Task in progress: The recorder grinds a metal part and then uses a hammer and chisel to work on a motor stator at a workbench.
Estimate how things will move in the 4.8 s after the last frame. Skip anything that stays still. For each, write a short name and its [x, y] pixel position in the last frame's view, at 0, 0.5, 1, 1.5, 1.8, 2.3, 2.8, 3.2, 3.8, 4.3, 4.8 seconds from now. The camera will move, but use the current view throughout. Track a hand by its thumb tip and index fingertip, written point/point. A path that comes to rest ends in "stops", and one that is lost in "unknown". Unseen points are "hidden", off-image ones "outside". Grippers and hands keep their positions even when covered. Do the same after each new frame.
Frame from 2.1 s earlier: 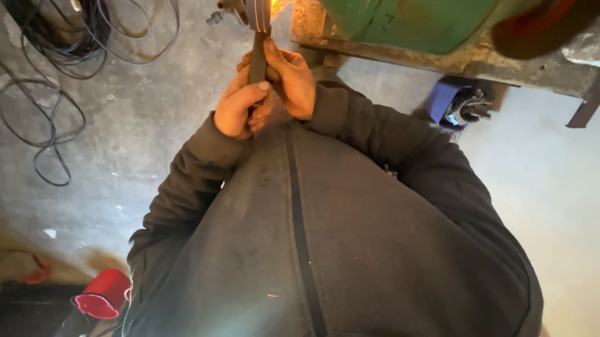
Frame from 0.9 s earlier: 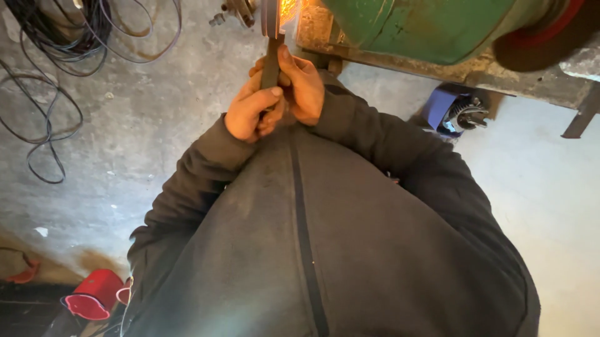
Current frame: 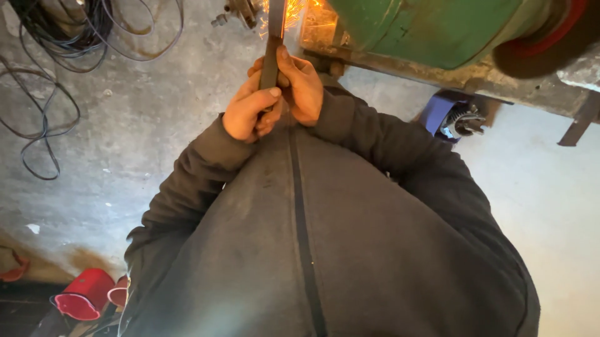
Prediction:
flat steel chisel: [269, 73] [269, 74] [274, 72] [272, 75] [269, 75] [265, 71] [278, 111] [279, 122] [283, 128] [279, 137] [282, 143]
left hand: [273, 90]/[284, 87] [274, 91]/[282, 89] [278, 91]/[284, 94] [277, 93]/[284, 89] [273, 92]/[282, 90] [269, 90]/[279, 88] [287, 129]/[288, 123] [279, 127]/[284, 116] [277, 143]/[274, 117] [281, 135]/[273, 122] [278, 130]/[275, 123]
right hand: [286, 49]/[259, 64] [287, 52]/[261, 65] [290, 52]/[264, 68] [288, 53]/[262, 70] [286, 54]/[262, 68] [281, 48]/[255, 65] [286, 111]/[265, 103] [267, 123]/[261, 112] [270, 132]/[273, 122] [270, 137]/[266, 124] [275, 143]/[266, 133]

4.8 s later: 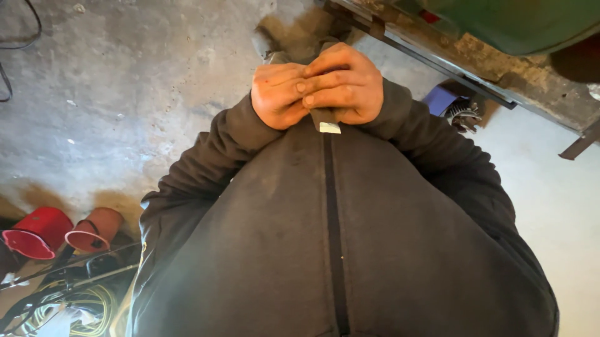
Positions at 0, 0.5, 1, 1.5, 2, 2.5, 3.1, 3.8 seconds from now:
flat steel chisel: [321, 113] [325, 112] [308, 28] [305, 9] [306, 6] [306, 5] [300, 3] [298, 3]
left hand: [318, 95]/[319, 87] [322, 98]/[320, 90] [315, 53]/[317, 55] [309, 36]/[323, 13] [311, 31]/[325, 11] [311, 32]/[323, 12] [305, 29]/[320, 5] [303, 31]/[318, 8]
right hand: [313, 111]/[308, 100] [312, 111]/[312, 98] [328, 15]/[296, 18] outside outside outside outside outside

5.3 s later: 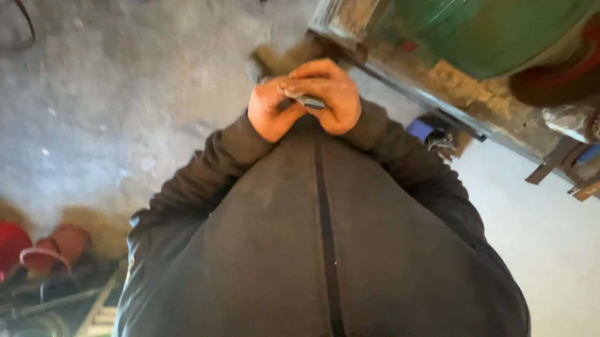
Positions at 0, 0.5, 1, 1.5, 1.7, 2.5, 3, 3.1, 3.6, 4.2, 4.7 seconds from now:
flat steel chisel: [306, 100] [311, 120] [306, 68] [310, 58] [309, 57] [308, 55] [303, 53] [302, 53] [303, 51] [303, 48] [308, 47]
left hand: [302, 105]/[304, 95] [305, 105]/[308, 98] [308, 87]/[311, 93] [311, 79]/[324, 78] [310, 79]/[320, 79] [310, 75]/[320, 77] [306, 75]/[316, 75] [306, 75]/[316, 75] [304, 73]/[316, 74] [304, 70]/[309, 75] [309, 69]/[319, 70]
right hand: [304, 99]/[292, 87] [297, 121]/[295, 105] [325, 55]/[301, 50] [330, 42]/[304, 39] [329, 40]/[302, 40] [329, 36]/[301, 38] [324, 34]/[296, 35] [323, 34]/[296, 35] [324, 32]/[296, 34] [323, 29]/[297, 29] [331, 28]/[302, 28]

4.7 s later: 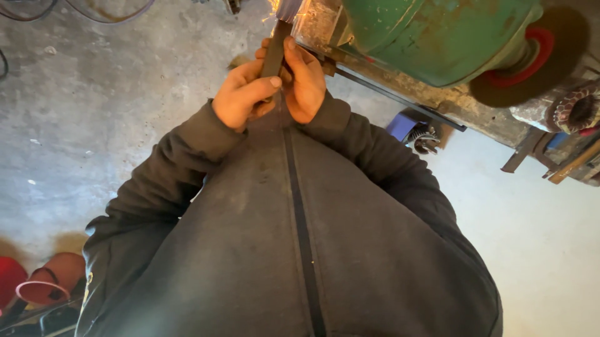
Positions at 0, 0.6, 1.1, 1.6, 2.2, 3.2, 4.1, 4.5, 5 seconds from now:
flat steel chisel: [273, 60] [274, 58] [278, 60] [275, 59] [275, 58] [276, 56] [261, 99] [281, 126] [297, 144]
left hand: [274, 80]/[285, 80] [274, 79]/[284, 79] [279, 78]/[283, 86] [275, 80]/[284, 81] [276, 79]/[284, 81] [276, 78]/[284, 78] [266, 125]/[264, 118] [277, 126]/[277, 115] [280, 127]/[286, 113]
right hand: [294, 43]/[268, 43] [295, 42]/[269, 42] [301, 42]/[276, 41] [296, 43]/[270, 43] [298, 41]/[271, 42] [300, 40]/[273, 40] [267, 97]/[255, 88] [275, 122]/[268, 112] [282, 143]/[284, 132]

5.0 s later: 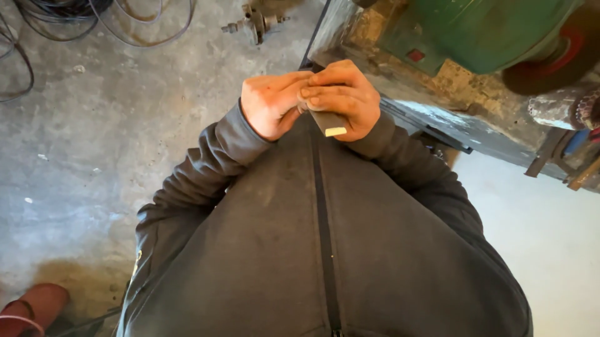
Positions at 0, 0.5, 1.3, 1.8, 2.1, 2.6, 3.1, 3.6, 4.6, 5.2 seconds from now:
flat steel chisel: [322, 116] [325, 119] [324, 130] [305, 155] [322, 142] outside outside [581, 7] outside outside
left hand: [305, 103]/[313, 86] [304, 101]/[313, 85] [324, 137]/[332, 125] [305, 165]/[313, 156] [311, 158]/[315, 152] [365, 21]/outside [502, 6]/outside [558, 34]/outside outside outside
right hand: [309, 114]/[313, 100] [307, 112]/[315, 100] [418, 78]/[407, 74] [432, 84]/[423, 86] [386, 75]/[388, 77] [385, 116]/[383, 115] [389, 157]/[386, 155] [390, 160]/[387, 158] [407, 150]/[406, 147] [406, 159]/[406, 155]

